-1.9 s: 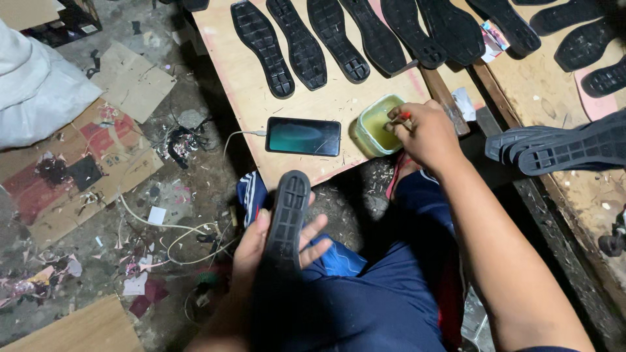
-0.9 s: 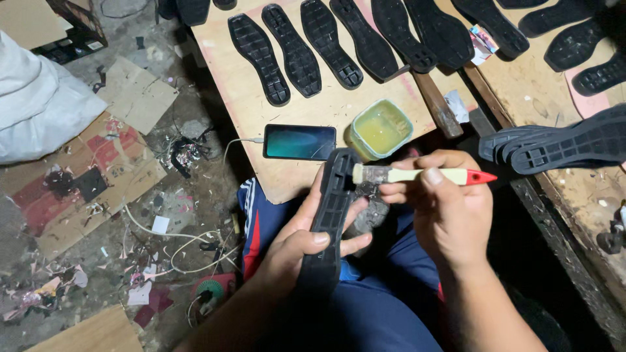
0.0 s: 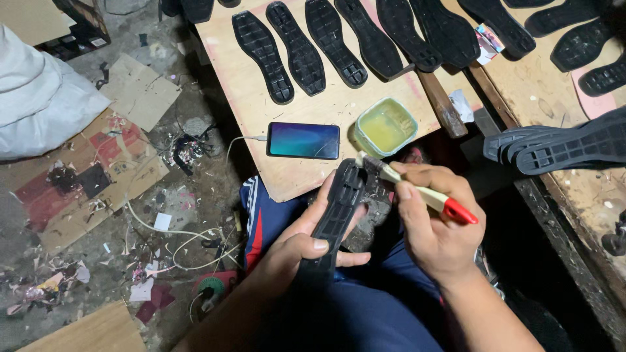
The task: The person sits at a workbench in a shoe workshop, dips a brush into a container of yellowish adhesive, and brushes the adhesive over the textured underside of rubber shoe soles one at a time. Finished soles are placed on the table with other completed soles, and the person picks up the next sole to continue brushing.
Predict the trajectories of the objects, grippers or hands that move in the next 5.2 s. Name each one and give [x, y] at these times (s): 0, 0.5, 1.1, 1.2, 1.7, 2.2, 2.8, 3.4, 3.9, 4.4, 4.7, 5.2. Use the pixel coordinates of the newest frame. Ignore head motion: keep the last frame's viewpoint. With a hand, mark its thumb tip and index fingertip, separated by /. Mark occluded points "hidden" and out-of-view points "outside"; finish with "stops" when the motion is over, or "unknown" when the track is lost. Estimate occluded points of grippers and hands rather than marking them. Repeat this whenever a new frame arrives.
black rubber shoe sole: [330, 229] [322, 230] [321, 228] [323, 232] [330, 236] [303, 241] [299, 218] [321, 216] [324, 209] [327, 201] [333, 200] [334, 195]
cream brush with red-tipped handle: [417, 188] [430, 199] [404, 236] [423, 201] [391, 217] [405, 122] [432, 142] [424, 204] [399, 235] [405, 232] [419, 223] [409, 258]
left hand: [325, 245]/[337, 178] [307, 237]/[336, 174] [307, 237]/[335, 171] [307, 240]/[337, 175] [314, 239]/[344, 180] [275, 244]/[319, 215] [270, 227]/[319, 179] [286, 241]/[336, 181] [293, 225]/[339, 187] [290, 221]/[352, 181] [299, 223]/[354, 206] [301, 216]/[356, 181]
right hand: [405, 196]/[413, 185] [413, 203]/[423, 195] [384, 230]/[395, 219] [404, 206]/[414, 196] [379, 221]/[384, 205] [395, 128]/[399, 120] [419, 145]/[418, 135] [401, 209]/[405, 196] [379, 239]/[380, 227] [392, 246]/[391, 232] [400, 232]/[403, 221] [390, 257]/[392, 243]

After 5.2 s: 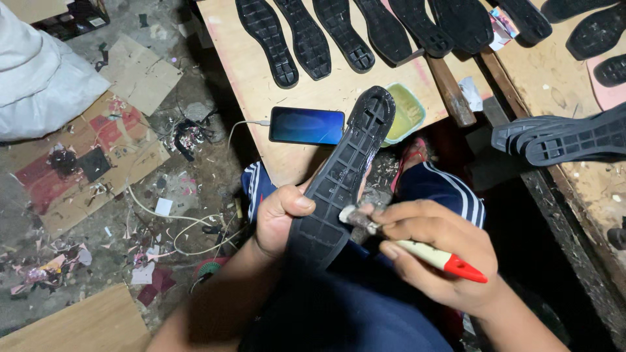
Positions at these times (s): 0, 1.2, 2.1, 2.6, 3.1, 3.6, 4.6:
black rubber shoe sole: [338, 181] [300, 184] [335, 169] [340, 150] [350, 144] [350, 134] [368, 157]
cream brush with red-tipped handle: [413, 246] [408, 109] [426, 217] [432, 239] [425, 241] [400, 272] [399, 268]
left hand: [304, 201]/[360, 168] [265, 188]/[327, 154] [304, 169]/[360, 141] [307, 153]/[357, 120] [317, 156]/[367, 119] [318, 147]/[365, 111] [339, 144]/[387, 131]
right hand: [394, 245]/[396, 231] [396, 114]/[402, 105] [400, 223]/[400, 210] [409, 244]/[407, 230] [404, 240]/[406, 226] [383, 265]/[385, 253] [389, 274]/[385, 261]

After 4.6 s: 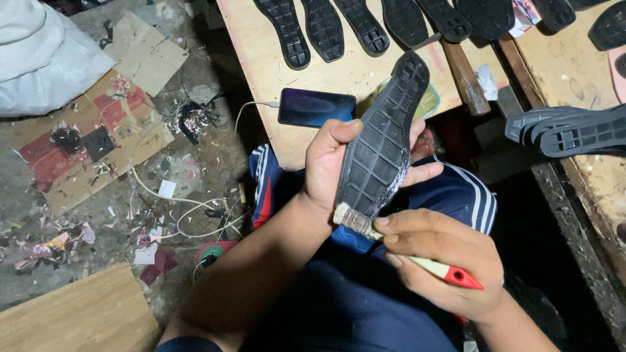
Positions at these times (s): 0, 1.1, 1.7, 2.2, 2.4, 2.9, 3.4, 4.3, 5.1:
black rubber shoe sole: [381, 139] [312, 153] [325, 158] [360, 157] [357, 151] [350, 141] [359, 146] [370, 165] [327, 171]
cream brush with red-tipped handle: [409, 251] [420, 96] [453, 122] [435, 147] [420, 172] [397, 225] [393, 250] [423, 192] [426, 97]
left hand: [352, 126]/[403, 113] [256, 143]/[334, 118] [267, 144]/[327, 108] [310, 155]/[358, 107] [307, 144]/[351, 102] [293, 119]/[338, 85] [296, 121]/[358, 92] [299, 130]/[386, 112] [251, 148]/[333, 118]
right hand: [398, 258]/[396, 244] [401, 101]/[409, 90] [457, 109]/[449, 113] [424, 141]/[419, 136] [403, 166]/[400, 161] [374, 219]/[378, 212] [367, 244]/[373, 229] [395, 189]/[402, 175] [413, 104]/[419, 92]

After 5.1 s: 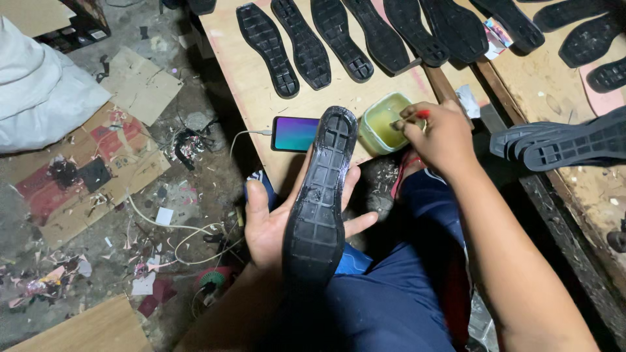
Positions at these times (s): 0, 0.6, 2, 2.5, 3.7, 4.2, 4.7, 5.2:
black rubber shoe sole: [320, 198] [322, 200] [346, 210] [339, 215] [327, 211] [329, 209] [324, 198] [311, 189]
cream brush with red-tipped handle: [412, 118] [451, 130] [443, 170] [456, 167] [424, 222] [368, 261] [386, 234] [404, 120]
left hand: [245, 181]/[324, 146] [261, 189]/[321, 146] [279, 198]/[356, 163] [271, 222]/[348, 174] [269, 223]/[341, 168] [284, 210]/[338, 164] [284, 158]/[343, 148] [244, 184]/[322, 158]
right hand: [401, 125]/[405, 114] [440, 128]/[438, 129] [419, 174]/[426, 160] [434, 158]/[445, 149] [407, 223]/[414, 207] [356, 254]/[357, 243] [374, 243]/[371, 231] [392, 126]/[398, 119]

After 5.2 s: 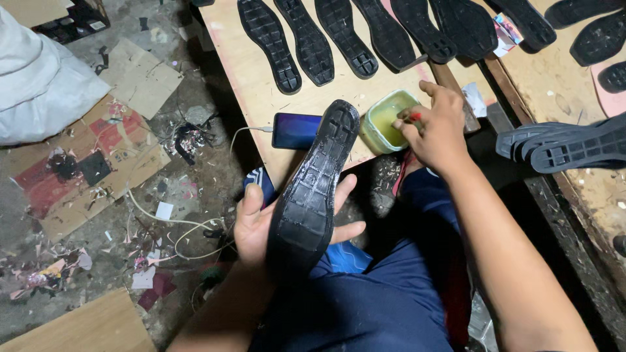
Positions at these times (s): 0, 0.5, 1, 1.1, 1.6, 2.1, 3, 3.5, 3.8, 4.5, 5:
black rubber shoe sole: [312, 190] [311, 179] [348, 175] [346, 170] [338, 167] [340, 172] [329, 141] [336, 131] [348, 139] [347, 164] [306, 193]
cream brush with red-tipped handle: [408, 118] [443, 132] [412, 181] [401, 205] [377, 248] [418, 211] [417, 271] [385, 279] [377, 293] [453, 282] [415, 120]
left hand: [244, 184]/[324, 157] [251, 163]/[327, 144] [296, 150]/[368, 134] [295, 144]/[367, 132] [281, 145]/[348, 117] [276, 148]/[352, 124] [264, 123]/[340, 97] [272, 114]/[347, 85] [286, 118]/[366, 97] [272, 143]/[355, 117] [228, 165]/[316, 133]
right hand: [396, 124]/[402, 118] [433, 131]/[430, 127] [390, 192]/[393, 178] [374, 214]/[376, 205] [354, 254]/[354, 236] [393, 213]/[396, 200] [393, 259]/[394, 247] [368, 270]/[371, 258] [358, 282]/[358, 273] [435, 259]/[430, 239] [401, 126]/[406, 117]

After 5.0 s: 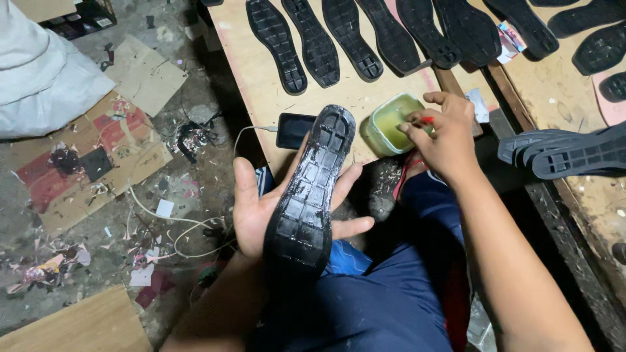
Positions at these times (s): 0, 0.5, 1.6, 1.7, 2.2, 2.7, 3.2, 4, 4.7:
black rubber shoe sole: [310, 192] [308, 201] [328, 212] [327, 211] [325, 217] [322, 221] [330, 231] [337, 207] [339, 191]
cream brush with red-tipped handle: [419, 123] [452, 132] [436, 195] [424, 215] [445, 198] [486, 198] [454, 208] [396, 228] [372, 291]
left hand: [234, 161]/[321, 133] [243, 165]/[325, 140] [265, 177]/[354, 155] [263, 177]/[350, 155] [264, 183]/[355, 165] [263, 183]/[353, 166] [282, 192]/[365, 180] [291, 170]/[366, 164] [284, 140]/[362, 126]
right hand: [404, 129]/[409, 120] [440, 135]/[443, 123] [415, 195]/[421, 183] [405, 207]/[410, 195] [425, 200]/[430, 189] [457, 205]/[462, 201] [430, 217]/[440, 206] [376, 226]/[381, 209] [348, 290]/[347, 265]

